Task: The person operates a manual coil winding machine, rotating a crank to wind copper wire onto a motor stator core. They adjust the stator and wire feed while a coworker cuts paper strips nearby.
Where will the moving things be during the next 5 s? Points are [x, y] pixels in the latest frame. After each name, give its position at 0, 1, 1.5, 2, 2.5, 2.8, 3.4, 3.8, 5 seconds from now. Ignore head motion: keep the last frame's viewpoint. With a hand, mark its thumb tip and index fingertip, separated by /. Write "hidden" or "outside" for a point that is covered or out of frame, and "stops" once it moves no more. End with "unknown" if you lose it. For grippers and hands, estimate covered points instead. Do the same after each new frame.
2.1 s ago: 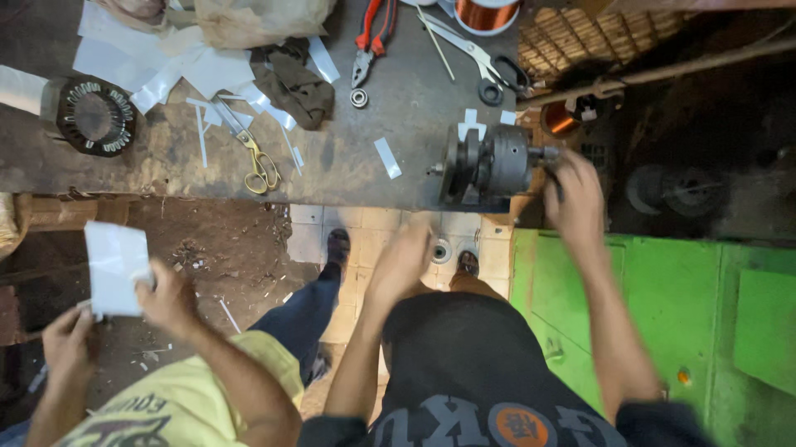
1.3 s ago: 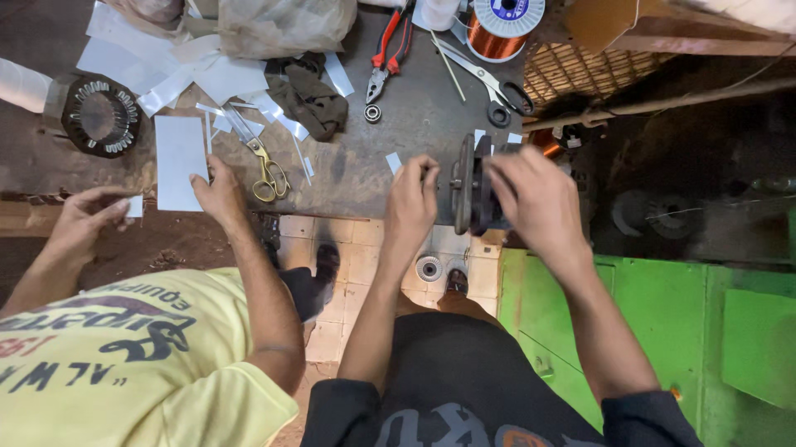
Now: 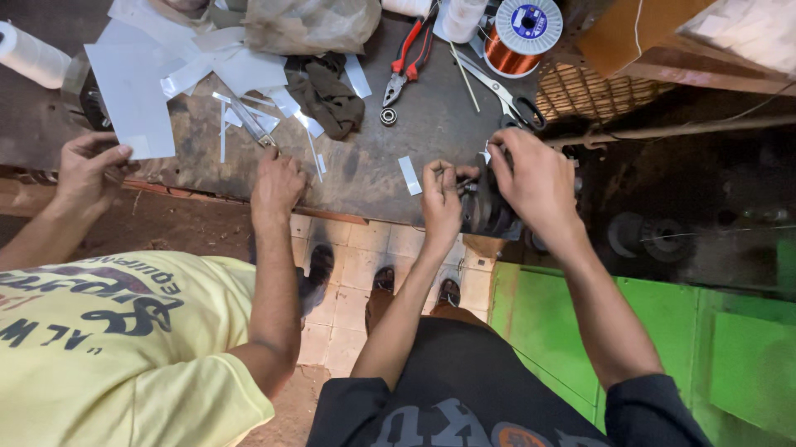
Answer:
two-plate coil former: [478, 196] [475, 180] [478, 179] [476, 193] [469, 190] [490, 197] [485, 196] [490, 183] [504, 195]
left hand: [449, 168]/[453, 168] [478, 213]/[477, 197] [470, 191]/[470, 181] [471, 176]/[476, 154] [470, 184]/[457, 158] [475, 181]/[475, 172] [455, 169]/[456, 166] [460, 169]/[461, 166] [472, 248]/[477, 250]
right hand: [491, 147]/[498, 141] [491, 196]/[501, 174] [491, 194]/[490, 175] [488, 187]/[473, 174] [453, 150]/[447, 142] [476, 147]/[472, 134] [498, 200]/[508, 167] [507, 192]/[511, 174] [571, 231]/[580, 191]

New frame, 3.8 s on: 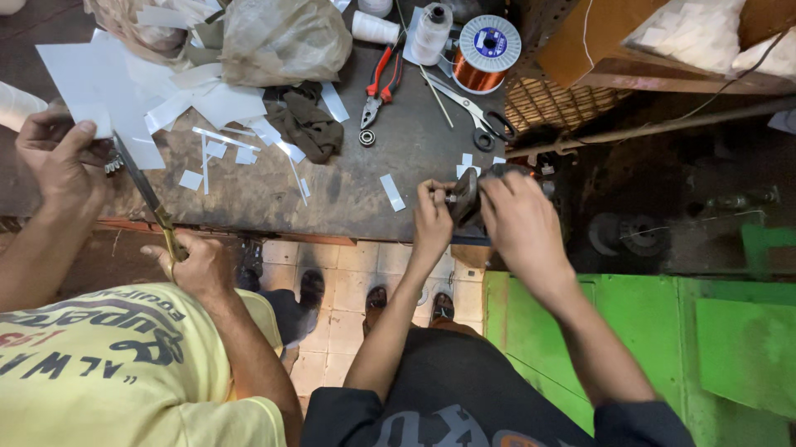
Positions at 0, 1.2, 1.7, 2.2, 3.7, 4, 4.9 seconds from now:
metal winder crank handle: [551, 198] [551, 198] [549, 201] [552, 196] [582, 224] [557, 243] [554, 173]
two-plate coil former: [466, 197] [481, 208] [493, 210] stops
left hand: [439, 188]/[440, 185] [457, 263]/[462, 264] [459, 279]/[465, 276] [455, 283]/[461, 290] [454, 292]/[459, 298] stops
right hand: [483, 206]/[485, 189] [549, 240]/[553, 202] [542, 217]/[544, 207] [548, 203]/[545, 188] [602, 253]/[601, 241] [562, 286]/[562, 271] [561, 165]/[566, 156]

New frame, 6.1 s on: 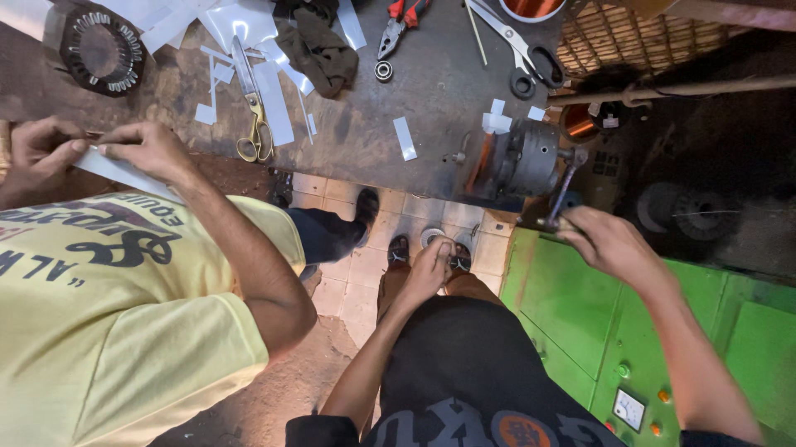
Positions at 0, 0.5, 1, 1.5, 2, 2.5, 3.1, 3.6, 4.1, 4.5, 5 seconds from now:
metal winder crank handle: [563, 192] [576, 131] [612, 122] [563, 186] [585, 115] [604, 157] [566, 176] [583, 113] [607, 155] [567, 196] [576, 151]
right hand: [561, 235]/[565, 216] [586, 128]/[590, 114] [649, 131]/[659, 122] [560, 225]/[567, 211] [602, 102]/[609, 95] [629, 176]/[650, 159] [558, 206]/[567, 197] [599, 99]/[608, 86] [631, 177]/[643, 152] [567, 242]/[574, 228] [574, 153]/[577, 140]

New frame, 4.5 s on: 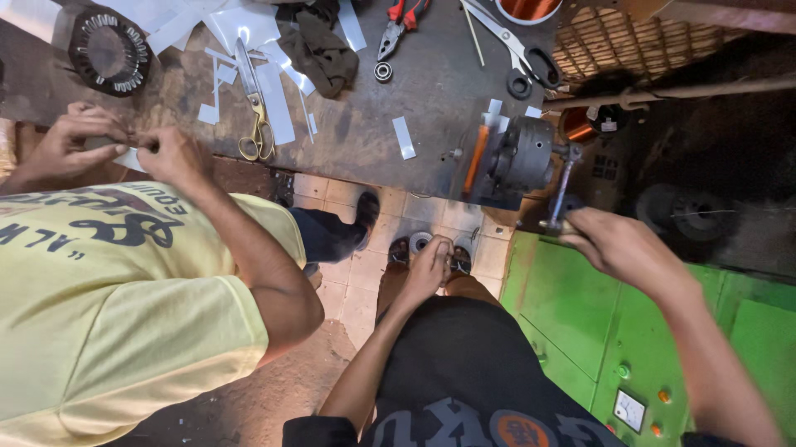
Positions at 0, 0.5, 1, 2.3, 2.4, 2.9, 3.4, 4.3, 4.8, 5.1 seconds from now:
metal winder crank handle: [563, 192] [573, 149] [595, 100] [571, 155] [571, 144] [600, 104] [575, 189] [586, 104] [597, 166] [569, 199]
right hand: [564, 238]/[572, 224] [571, 150]/[573, 138] [620, 83]/[633, 72] [566, 167]/[566, 156] [575, 147]/[573, 130] [622, 92]/[638, 80] [592, 234]/[596, 215] [600, 93]/[611, 83] [624, 193]/[634, 170] [575, 245]/[579, 228]

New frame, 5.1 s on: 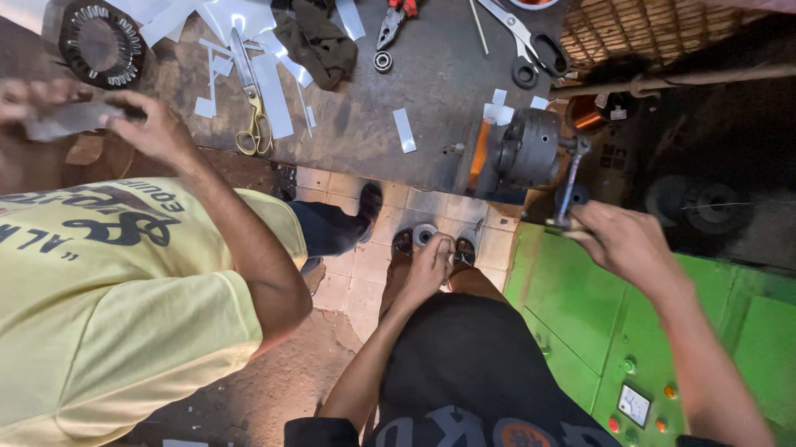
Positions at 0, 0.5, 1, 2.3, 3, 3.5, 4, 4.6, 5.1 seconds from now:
metal winder crank handle: [570, 186] [578, 141] [611, 92] [574, 130] [606, 133] [566, 188] [573, 144] [598, 96] [607, 136]
right hand: [574, 234]/[579, 216] [582, 139]/[579, 121] [637, 84]/[657, 67] [583, 122]/[585, 109] [630, 149]/[645, 128] [567, 234]/[577, 222] [577, 147]/[574, 139] [626, 80]/[641, 66] [627, 155]/[648, 134]

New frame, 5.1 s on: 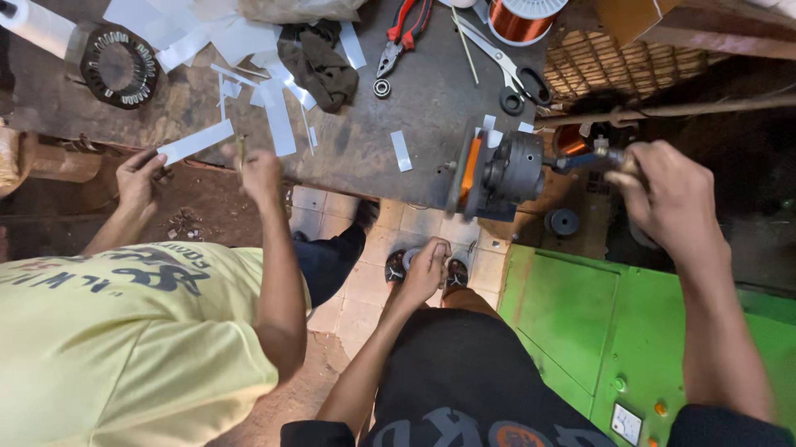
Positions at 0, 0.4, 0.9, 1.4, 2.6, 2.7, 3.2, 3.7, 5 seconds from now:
metal winder crank handle: [592, 159] [571, 201] [554, 202] [553, 191] [587, 132] [587, 137] [592, 154] [587, 168] [578, 175]
left hand: [443, 247]/[448, 256] [443, 251]/[449, 261] [445, 252]/[451, 261] [447, 252]/[453, 261] [442, 251]/[448, 260] [442, 249]/[448, 258] [449, 255]/[453, 261] [447, 262]/[453, 268] [425, 276]/[430, 280]
right hand: [612, 176]/[629, 157] [591, 237]/[596, 217] [567, 244]/[576, 237] [551, 220]/[557, 209] [621, 125]/[633, 113] [618, 134]/[636, 125] [631, 162]/[642, 150] [617, 178]/[633, 166] [293, 193]/[308, 198]

